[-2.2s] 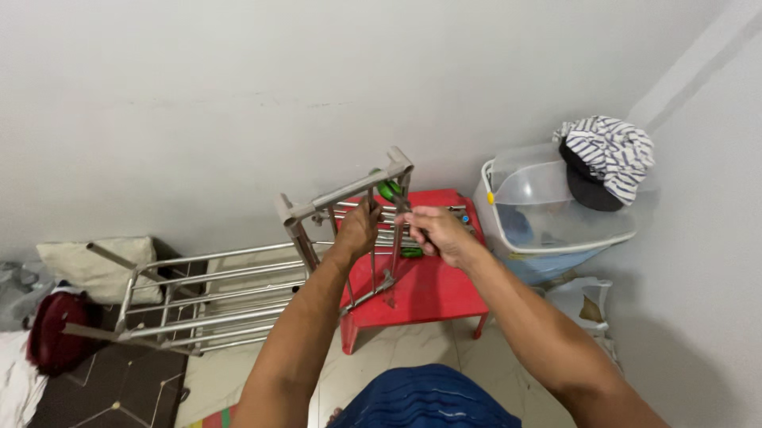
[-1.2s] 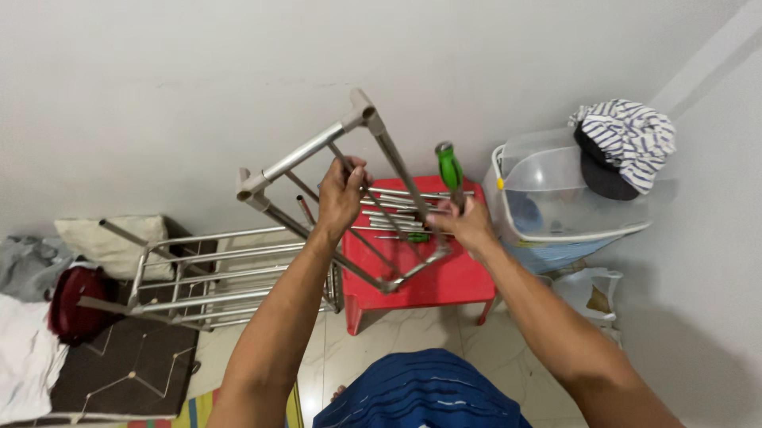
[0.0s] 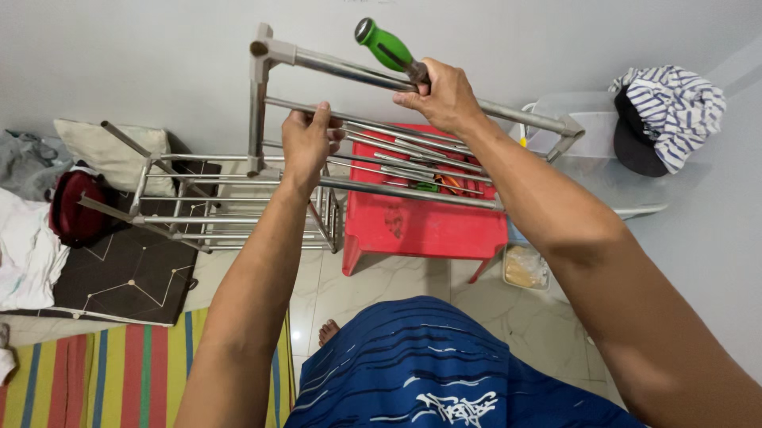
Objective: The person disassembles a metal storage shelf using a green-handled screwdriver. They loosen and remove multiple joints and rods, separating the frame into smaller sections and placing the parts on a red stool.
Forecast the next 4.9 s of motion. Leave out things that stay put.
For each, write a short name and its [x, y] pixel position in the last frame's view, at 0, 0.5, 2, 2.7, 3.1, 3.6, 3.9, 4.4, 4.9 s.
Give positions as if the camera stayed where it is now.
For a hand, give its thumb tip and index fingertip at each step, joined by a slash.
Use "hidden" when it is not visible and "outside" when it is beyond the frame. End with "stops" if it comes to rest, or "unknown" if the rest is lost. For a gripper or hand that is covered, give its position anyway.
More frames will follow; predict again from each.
metal shelf frame with gray corner joints: [399, 137] [409, 152] [411, 170] [359, 146] [352, 156] [318, 162] [283, 171] [240, 188] [252, 195]
large green-handled screwdriver: [396, 57] [392, 67] [369, 83] [587, 54] [558, 77] [503, 75] [466, 76] [431, 82] [429, 71]
left hand: [325, 103]/[328, 112] [307, 124]/[303, 144] [237, 111]/[262, 131] [123, 125]/[165, 146] [128, 125]/[150, 138] [188, 161]/[104, 163] [282, 154]/[267, 146] [349, 130]/[337, 135] [347, 133]/[335, 144]
right hand: [394, 100]/[426, 93] [395, 111]/[426, 100] [375, 119]/[404, 98] [556, 67]/[549, 77] [528, 85]/[504, 102] [478, 85]/[471, 112] [443, 88]/[434, 117] [420, 102]/[407, 123] [414, 94]/[409, 124]

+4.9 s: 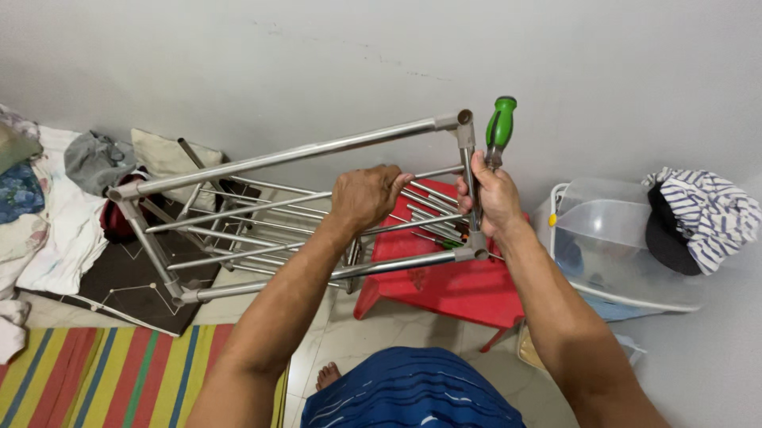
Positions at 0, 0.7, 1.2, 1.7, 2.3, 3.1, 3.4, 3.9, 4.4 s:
metal shelf frame with gray corner joints: [312, 214] [317, 213] [316, 209] [317, 204] [323, 201] [343, 225] [348, 227] [363, 225] [361, 231]
large green-handled screwdriver: [499, 132] [498, 133] [501, 134] [506, 139] [511, 145] [498, 131] stops
left hand: [411, 175]/[397, 182] [411, 186]/[400, 180] [413, 180]/[400, 178] [410, 183]/[399, 177] [416, 158]/[407, 145] [445, 159]/[438, 147] [443, 158]/[435, 153] [446, 160]/[438, 159] [445, 155]/[437, 150]
right hand: [481, 150]/[469, 176] [482, 151]/[461, 168] [486, 152]/[462, 166] [492, 158]/[467, 169] [496, 163]/[470, 172] [479, 163]/[459, 166] [482, 163]/[463, 171] [486, 164]/[465, 173] [486, 170]/[467, 171]

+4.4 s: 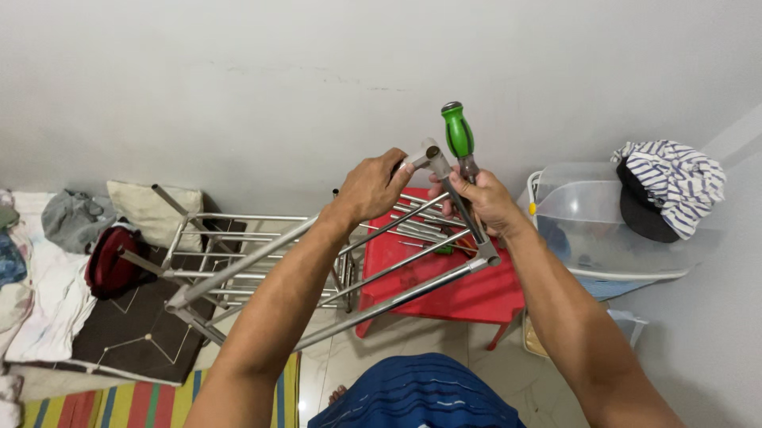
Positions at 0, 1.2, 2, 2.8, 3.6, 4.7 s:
metal shelf frame with gray corner joints: [343, 252] [345, 259] [352, 246] [340, 247] [362, 233] [339, 242]
large green-handled screwdriver: [461, 140] [466, 140] [473, 136] [482, 132] [494, 129] [459, 172]
left hand: [411, 166]/[404, 162] [433, 165]/[415, 164] [416, 168]/[409, 166] [424, 162]/[421, 150] [410, 165]/[404, 164] [428, 173]/[419, 171]
right hand: [453, 175]/[436, 178] [449, 171]/[438, 183] [459, 168]/[447, 177] [466, 162]/[449, 174] [479, 159]/[464, 168] [471, 203]/[471, 202]

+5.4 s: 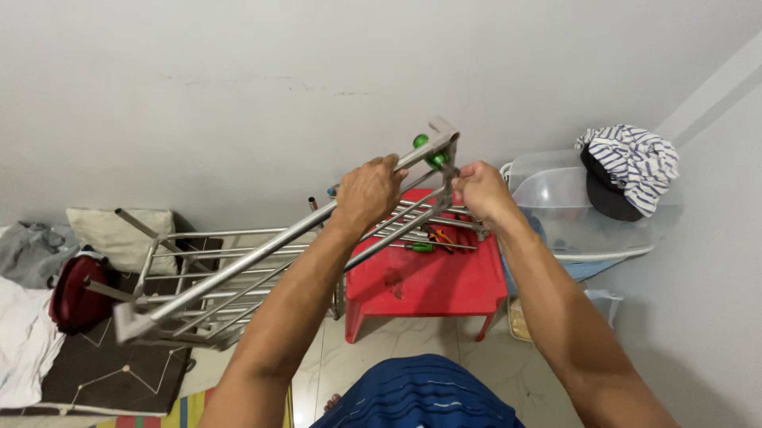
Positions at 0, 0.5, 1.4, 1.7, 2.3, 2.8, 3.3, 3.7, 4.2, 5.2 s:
metal shelf frame with gray corner joints: [319, 247] [325, 245] [319, 249] [314, 251] [319, 247] [324, 229] [306, 184] [299, 200] [269, 201] [268, 205]
large green-handled screwdriver: [437, 158] [431, 157] [436, 160] [414, 191] [477, 170] [503, 148] [526, 131] [536, 137] [447, 192] [448, 201]
left hand: [407, 170]/[397, 168] [406, 171]/[397, 167] [404, 172]/[394, 169] [398, 174]/[388, 171] [383, 162]/[374, 164] [399, 156]/[391, 145] [403, 234]/[397, 216] [403, 228]/[391, 231] [379, 197]/[365, 206] [382, 205]/[366, 213]
right hand: [448, 184]/[447, 181] [443, 184]/[446, 182] [444, 189]/[446, 194] [441, 199]/[442, 200] [474, 199]/[484, 201] [462, 178]/[475, 184] [479, 151]/[484, 163] [482, 154]/[486, 162] [455, 218]/[457, 223] [470, 225]/[471, 227]

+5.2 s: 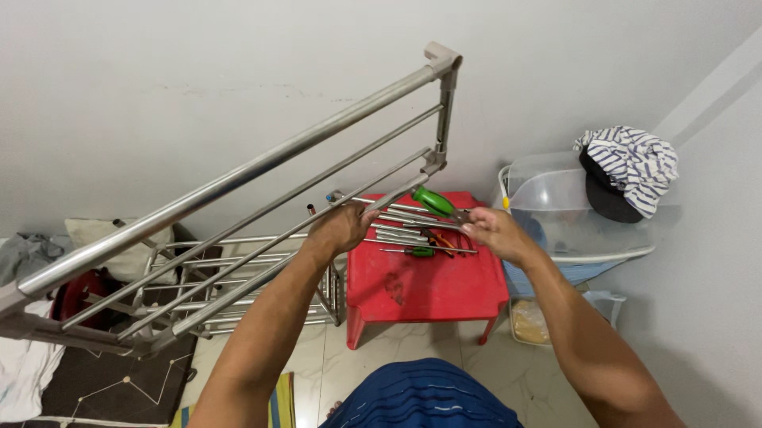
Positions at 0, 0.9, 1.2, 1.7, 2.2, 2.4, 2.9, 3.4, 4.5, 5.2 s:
metal shelf frame with gray corner joints: [264, 214] [298, 205] [306, 191] [319, 168] [308, 147] [306, 141] [314, 150] [311, 135] [339, 138] [342, 188]
large green-handled screwdriver: [442, 206] [510, 127] [513, 129] [529, 134] [538, 136] [534, 142] [533, 142] [526, 148] [543, 151] [549, 173]
left hand: [377, 211]/[361, 220] [393, 227]/[374, 232] [395, 225]/[373, 206] [374, 214]/[353, 205] [361, 186]/[341, 188] [356, 177]/[332, 175] [330, 176]/[318, 177] [328, 168]/[320, 169] [164, 161]/[119, 172] [202, 207]/[203, 229]
right hand: [464, 229]/[465, 230] [468, 160]/[487, 164] [471, 161]/[485, 169] [486, 162]/[501, 171] [495, 156]/[509, 170] [491, 160]/[504, 173] [492, 164]/[496, 169] [490, 169]/[490, 173] [511, 173]/[508, 180] [523, 180]/[517, 189]

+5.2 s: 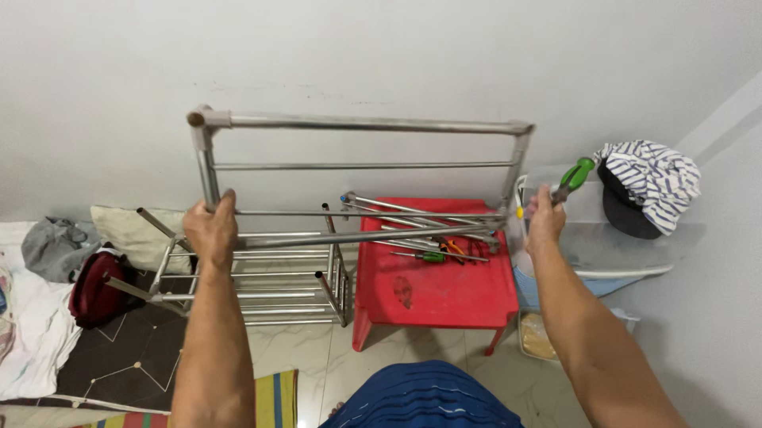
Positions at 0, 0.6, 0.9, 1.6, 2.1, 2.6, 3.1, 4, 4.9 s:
metal shelf frame with gray corner joints: [363, 184] [413, 146] [453, 146] [476, 147] [472, 142] [467, 145] [472, 147] [461, 159] [465, 166]
large green-handled screwdriver: [573, 181] [454, 183] [477, 170] [492, 156] [494, 144] [493, 151] [491, 150] [485, 157] [492, 162]
left hand: [230, 194]/[230, 215] [292, 200]/[296, 218] [323, 192]/[327, 214] [335, 192]/[340, 212] [333, 192]/[338, 212] [335, 192]/[340, 213] [334, 192]/[339, 216] [333, 199]/[342, 217] [334, 206]/[344, 221]
right hand: [546, 187]/[539, 195] [430, 205]/[431, 216] [438, 178]/[446, 197] [443, 172]/[447, 181] [445, 172]/[443, 166] [443, 174]/[445, 173] [442, 174]/[444, 170] [440, 178]/[442, 179] [443, 177]/[452, 191]

